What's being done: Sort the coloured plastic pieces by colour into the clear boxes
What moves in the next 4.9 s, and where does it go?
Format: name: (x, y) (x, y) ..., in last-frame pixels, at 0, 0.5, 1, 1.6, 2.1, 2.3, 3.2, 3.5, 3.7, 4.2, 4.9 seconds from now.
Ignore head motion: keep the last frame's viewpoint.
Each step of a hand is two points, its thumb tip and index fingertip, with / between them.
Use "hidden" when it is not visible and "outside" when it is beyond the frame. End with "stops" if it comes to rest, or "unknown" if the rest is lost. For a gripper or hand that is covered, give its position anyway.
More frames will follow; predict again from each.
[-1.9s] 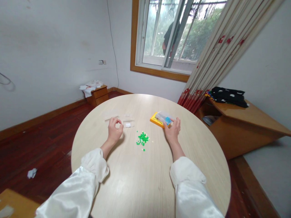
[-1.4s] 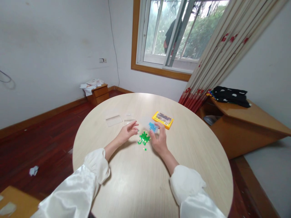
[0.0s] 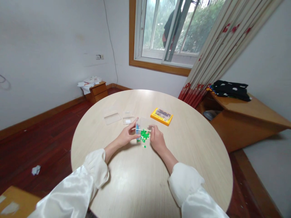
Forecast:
clear hinged plastic box: (142, 128) (142, 134) (144, 135) (138, 122) (140, 121) (148, 122) (142, 116) stops
clear hinged plastic box: (163, 114) (163, 114) (163, 114) (163, 114) (163, 114) (163, 114) (163, 114) (163, 116) (162, 116) (143, 124) (137, 129)
left hand: (141, 136)/(141, 120) (142, 142)/(145, 125) (142, 144)/(147, 132) (135, 128)/(129, 119) (137, 129)/(134, 118) (130, 124)/(130, 118) (123, 122)/(124, 121) (124, 122)/(124, 123) (124, 121)/(123, 123) (138, 130)/(138, 121) (140, 133)/(140, 126)
right hand: (152, 129)/(148, 127) (154, 128)/(149, 127) (155, 128)/(152, 124) (152, 128)/(148, 124) (147, 130)/(145, 131) (152, 126)/(150, 127) (162, 120)/(164, 113) (163, 121)/(166, 118) (162, 121)/(167, 119) (145, 130)/(149, 123) (140, 135)/(138, 126)

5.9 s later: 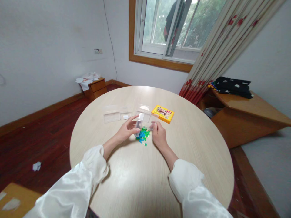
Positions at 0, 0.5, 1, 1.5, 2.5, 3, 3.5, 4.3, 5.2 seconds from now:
clear hinged plastic box: (144, 113) (144, 113) (144, 113) (144, 113) (144, 113) (144, 113) (144, 113) (127, 112) (118, 113)
clear hinged plastic box: (144, 124) (145, 130) (145, 123) (138, 123) (156, 120) (154, 119) (135, 112) stops
small clear box with white label: (126, 114) (126, 114) (126, 114) (126, 114) (126, 114) (133, 114) (163, 121) (164, 124) (148, 116)
left hand: (140, 131)/(139, 116) (142, 140)/(146, 126) (139, 131)/(138, 112) (137, 128)/(132, 112) (122, 119)/(123, 119) (128, 119)/(129, 119) (143, 123)/(147, 118) (136, 118)/(136, 119) (120, 117)/(123, 113)
right hand: (155, 124)/(151, 124) (156, 123)/(152, 124) (156, 123)/(153, 119) (140, 133)/(138, 129) (160, 126)/(158, 127) (156, 125)/(155, 119) (163, 129)/(162, 129) (165, 130)/(164, 131) (157, 118)/(157, 112)

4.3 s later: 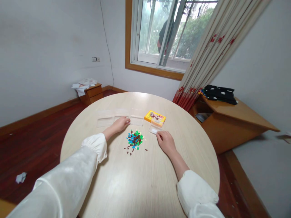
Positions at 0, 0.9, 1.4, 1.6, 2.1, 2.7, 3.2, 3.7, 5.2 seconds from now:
clear hinged plastic box: (121, 117) (112, 118) stops
clear hinged plastic box: (105, 120) (105, 120) (96, 121) (96, 121) (96, 121) (96, 121) (96, 121) (98, 121) (103, 121)
small clear box with white label: (155, 128) (141, 121) (141, 121) (141, 121) (141, 121) (144, 118) stops
yellow hinged plastic case: (155, 119) (155, 117) (160, 119) (164, 123) (167, 126) stops
left hand: (129, 123)/(129, 124) (114, 122)/(117, 118) (103, 128)/(104, 127) (102, 127)/(103, 127) (111, 125)/(111, 118) (126, 125)/(126, 121) (124, 124)/(125, 121) (105, 126)/(110, 122) (111, 126)/(114, 126)
right hand: (158, 134)/(156, 136) (149, 123)/(150, 117) (158, 124)/(159, 119) (163, 128)/(164, 123) (145, 126)/(143, 124) (146, 123)/(144, 122) (144, 125)/(140, 121) (141, 127)/(138, 122) (148, 123)/(144, 119)

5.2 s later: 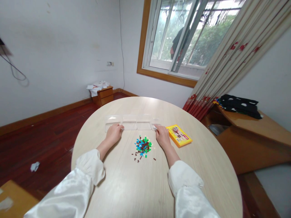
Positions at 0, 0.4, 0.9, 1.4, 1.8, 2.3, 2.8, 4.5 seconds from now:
yellow hinged plastic case: (179, 136) (177, 134) (173, 133) (147, 138) (151, 134) (153, 130) (151, 135) (190, 141)
left hand: (120, 129)/(123, 129) (124, 128)/(125, 125) (131, 130)/(131, 128) (139, 141)/(142, 127) (138, 136)/(139, 133) (133, 134)/(134, 131) (133, 135)/(135, 131) (134, 130)/(133, 133)
right hand: (157, 130)/(153, 126) (173, 137)/(183, 130) (169, 140)/(179, 131) (147, 149)/(152, 135) (164, 141)/(157, 138) (181, 143)/(167, 130) (184, 144)/(170, 139) (197, 138)/(196, 140)

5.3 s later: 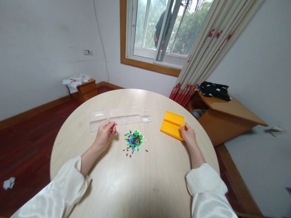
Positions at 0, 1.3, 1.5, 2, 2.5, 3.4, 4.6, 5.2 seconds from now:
left hand: (115, 123)/(116, 125) (135, 152)/(132, 130) (138, 147)/(137, 130) (136, 138)/(137, 130) (136, 139)/(135, 133) (129, 149)/(130, 142) (134, 138)/(137, 138) (133, 140)/(136, 138)
right hand: (180, 126)/(181, 124) (133, 146)/(136, 130) (134, 142)/(134, 131) (137, 136)/(134, 132) (142, 138)/(137, 135) (139, 149)/(138, 139) (141, 140)/(136, 138) (142, 142)/(135, 138)

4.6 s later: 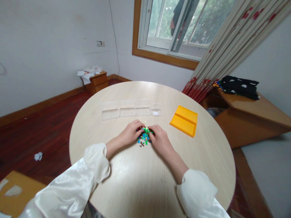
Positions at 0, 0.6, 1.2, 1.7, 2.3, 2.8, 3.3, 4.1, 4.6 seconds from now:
left hand: (143, 130)/(146, 130) (142, 131)/(145, 130) (138, 149)/(144, 127) (141, 137)/(145, 133) (141, 134)/(145, 134) (142, 130)/(146, 131) (140, 130)/(143, 126) (139, 138)/(142, 131) (141, 136)/(145, 134)
right hand: (150, 132)/(145, 130) (151, 134)/(144, 130) (145, 144)/(147, 125) (145, 139)/(143, 130) (147, 135)/(142, 133) (150, 133)/(144, 132) (152, 134)/(147, 130) (145, 140)/(145, 130) (146, 138)/(143, 132)

